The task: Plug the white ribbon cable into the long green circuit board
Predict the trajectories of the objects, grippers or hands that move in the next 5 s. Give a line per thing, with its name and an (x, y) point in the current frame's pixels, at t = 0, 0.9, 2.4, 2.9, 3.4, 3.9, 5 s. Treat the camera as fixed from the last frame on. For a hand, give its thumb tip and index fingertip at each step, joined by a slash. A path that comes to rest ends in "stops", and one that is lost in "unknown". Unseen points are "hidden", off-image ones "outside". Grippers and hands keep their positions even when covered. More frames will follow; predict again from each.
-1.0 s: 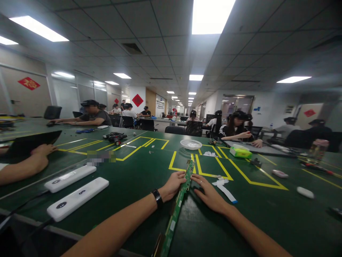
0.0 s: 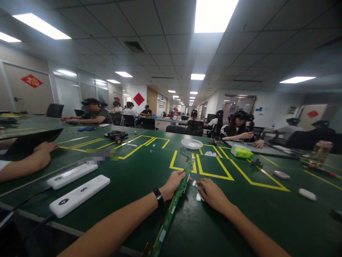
long green circuit board: (175, 201) (174, 203) (175, 204) (176, 205) (175, 205) (191, 188) (194, 183)
white ribbon cable: (199, 196) (201, 210) (202, 210) (207, 211) (207, 213) (220, 196) (217, 192)
left hand: (188, 172)/(190, 179) (187, 171)/(188, 176) (188, 173)/(188, 177) (191, 176)/(192, 182) (192, 176)/(194, 183) (184, 169)/(185, 166) (186, 176)/(189, 172)
right hand: (199, 188)/(197, 186) (194, 184)/(195, 188) (194, 184)/(194, 188) (194, 185)/(195, 190) (194, 185)/(195, 191) (212, 179)/(213, 179) (212, 179)/(212, 181)

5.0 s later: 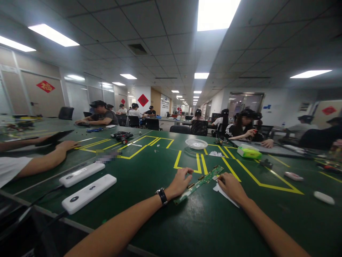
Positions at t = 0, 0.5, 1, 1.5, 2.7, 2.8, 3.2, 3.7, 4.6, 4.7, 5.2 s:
long green circuit board: (199, 184) (198, 183) (188, 205) (181, 206) (181, 202) (181, 201) (181, 202) (183, 204) (186, 205) (189, 206) (192, 206)
white ribbon cable: (224, 193) (223, 197) (217, 205) (214, 206) (208, 210) (207, 208) (210, 208) (216, 208) (218, 211) (219, 209) (216, 201)
left hand: (191, 176)/(194, 173) (197, 188)/(200, 187) (197, 185)/(198, 183) (194, 189)/(198, 178) (194, 177)/(198, 173) (194, 177)/(198, 173) (196, 176)/(198, 173) (198, 180)/(201, 176) (199, 181)/(205, 183) (199, 182)/(202, 184) (195, 180)/(196, 175)
right hand: (218, 180)/(218, 183) (216, 181)/(215, 183) (207, 187)/(205, 187) (203, 190)/(200, 185) (202, 182)/(202, 189) (202, 183)/(202, 189) (203, 182)/(203, 189) (203, 184)/(206, 190) (204, 184)/(208, 192) (205, 184)/(208, 191) (208, 185)/(209, 184)

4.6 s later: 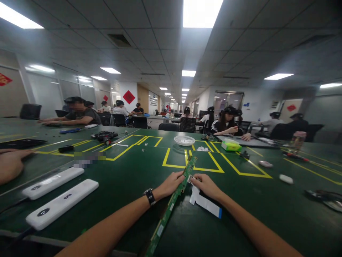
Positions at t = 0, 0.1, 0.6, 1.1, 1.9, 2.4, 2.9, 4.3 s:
long green circuit board: (173, 200) (176, 200) (179, 201) (179, 197) (175, 194) (175, 194) (174, 200) (168, 199)
white ribbon cable: (203, 202) (204, 200) (202, 192) (202, 190) (202, 188) (202, 189) (198, 199) (197, 202)
left hand: (186, 176)/(191, 177) (185, 177)/(188, 179) (182, 175)/(183, 171) (182, 176)/(183, 171) (184, 180)/(186, 175) (185, 185)/(188, 183) (185, 187)/(186, 177) (184, 174)/(185, 166)
right hand: (191, 178)/(194, 185) (192, 178)/(194, 184) (194, 179)/(195, 178) (196, 177)/(196, 177) (198, 176)/(197, 178) (196, 177)/(197, 175) (187, 184)/(187, 181) (188, 177)/(189, 184)

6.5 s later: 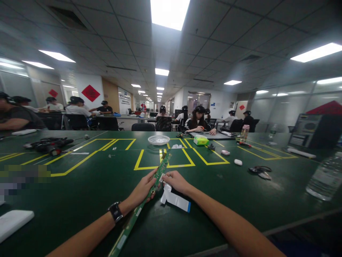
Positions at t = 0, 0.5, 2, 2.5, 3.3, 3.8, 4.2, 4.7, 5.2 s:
long green circuit board: (146, 198) (148, 198) (152, 196) (157, 200) (156, 196) (155, 196) (154, 199) (157, 185) (158, 182)
white ribbon cable: (174, 199) (176, 196) (174, 186) (175, 185) (174, 183) (174, 185) (175, 186) (177, 180) (179, 177)
left hand: (158, 178)/(157, 167) (159, 178)/(161, 170) (156, 181)/(161, 173) (154, 180)/(160, 173) (156, 182)/(161, 175) (156, 182)/(161, 175) (156, 182)/(161, 175) (154, 180)/(160, 173) (153, 177)/(157, 171)
right hand: (162, 176)/(164, 185) (163, 176)/(165, 182) (170, 175)/(171, 175) (170, 176)/(168, 177) (171, 175)/(170, 175) (171, 175)/(169, 175) (171, 175)/(169, 175) (176, 170)/(177, 170) (180, 169)/(180, 168)

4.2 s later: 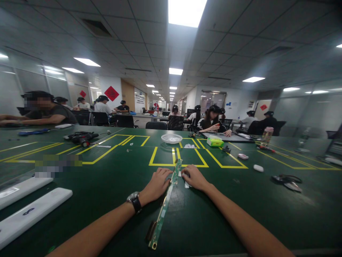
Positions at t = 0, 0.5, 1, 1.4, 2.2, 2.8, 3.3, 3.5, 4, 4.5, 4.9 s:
long green circuit board: (168, 196) (171, 182) (171, 180) (172, 180) (170, 182) (172, 179) (172, 182) (168, 191) (159, 193) (153, 193) (152, 197)
white ribbon cable: (188, 185) (190, 179) (192, 177) (190, 178) (189, 180) (189, 180) (190, 180) (188, 184) (182, 189) (188, 193) (189, 193)
left hand: (170, 179)/(175, 173) (169, 177)/(173, 171) (167, 174)/(171, 168) (168, 175)/(173, 169) (168, 177)/(173, 168) (170, 180)/(175, 171) (174, 184)/(173, 185) (172, 180)/(173, 182) (171, 183)/(174, 171) (167, 178)/(166, 163) (169, 168)/(168, 165)
right hand: (184, 174)/(182, 174) (189, 170)/(190, 170) (193, 169)/(192, 169) (192, 169)/(191, 169) (190, 171)/(189, 171) (190, 171)/(189, 171) (190, 171)/(189, 171) (187, 175)/(184, 174) (179, 179)/(177, 175) (180, 179)/(180, 177) (175, 178)/(175, 178)

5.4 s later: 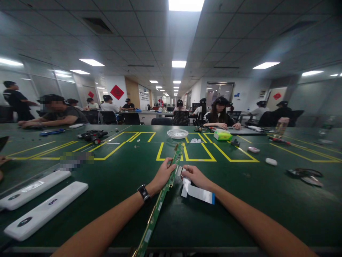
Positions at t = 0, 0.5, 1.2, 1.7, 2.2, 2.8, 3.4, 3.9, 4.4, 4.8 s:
long green circuit board: (162, 194) (162, 197) (163, 200) (164, 199) (164, 200) (165, 200) (165, 198) (164, 198) (169, 194) (193, 163)
white ribbon cable: (197, 193) (197, 195) (197, 197) (197, 196) (196, 197) (195, 194) (196, 196) (195, 197) (198, 188) (212, 173)
right hand: (181, 173)/(182, 176) (181, 175)/(182, 177) (182, 177)/(182, 179) (182, 176)/(182, 178) (181, 176)/(182, 179) (180, 172)/(181, 178) (180, 174)/(183, 180) (181, 173)/(183, 181) (185, 168)/(186, 174) (207, 157)/(209, 164)

